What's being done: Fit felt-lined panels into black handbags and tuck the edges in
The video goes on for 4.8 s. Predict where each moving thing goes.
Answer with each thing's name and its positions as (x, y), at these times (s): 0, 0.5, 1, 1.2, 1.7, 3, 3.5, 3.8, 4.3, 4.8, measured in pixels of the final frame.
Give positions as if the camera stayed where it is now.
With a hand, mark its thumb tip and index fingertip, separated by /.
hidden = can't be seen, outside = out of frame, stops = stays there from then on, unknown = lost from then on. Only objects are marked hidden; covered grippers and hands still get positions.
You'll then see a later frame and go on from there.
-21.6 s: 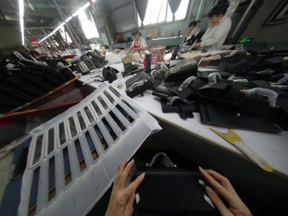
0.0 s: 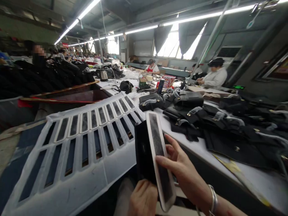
black handbag: (173, 201) (173, 201) (173, 201) (173, 201) (173, 201) outside outside outside outside outside
white-edged felt-lined panel: (159, 157) (198, 171) (197, 165) (212, 167) (211, 174) (185, 190) (181, 210) (177, 198) (175, 204) (173, 202)
right hand: (156, 155)/(161, 135) outside/(196, 155) outside/(211, 158) (227, 214)/(215, 158) (222, 209)/(213, 162) (213, 208)/(194, 180) outside/(185, 209) (206, 213)/(178, 191) outside/(176, 197) (196, 214)/(175, 196)

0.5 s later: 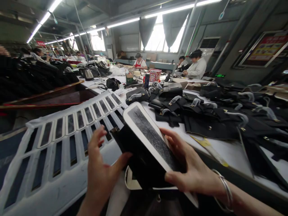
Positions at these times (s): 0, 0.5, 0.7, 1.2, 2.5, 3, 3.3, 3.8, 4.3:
black handbag: (151, 191) (151, 191) (151, 191) (151, 191) (156, 192) (151, 195) (148, 197) (146, 201) (143, 198)
white-edged felt-lined panel: (155, 144) (159, 141) (166, 139) (169, 145) (158, 164) (155, 180) (153, 173) (153, 178) (150, 176)
right hand: (164, 176)/(156, 133) (175, 177)/(169, 133) (177, 172)/(171, 133) (178, 171)/(172, 136) (180, 174)/(163, 155) (179, 189)/(157, 179) (175, 179)/(154, 167) (174, 184)/(153, 172) (168, 182)/(152, 171)

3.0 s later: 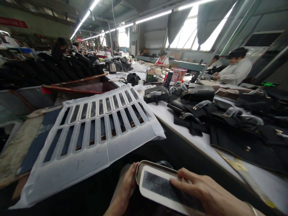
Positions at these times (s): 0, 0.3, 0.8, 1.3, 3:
black handbag: (160, 201) (156, 201) (154, 204) (151, 200) (163, 208)
white-edged felt-lined panel: (169, 188) (167, 179) (165, 183) (163, 181) (177, 183)
right hand: (199, 209)/(172, 188) (194, 195)/(169, 173) (192, 200)/(167, 178) (184, 195)/(166, 176) (150, 181)/(140, 167)

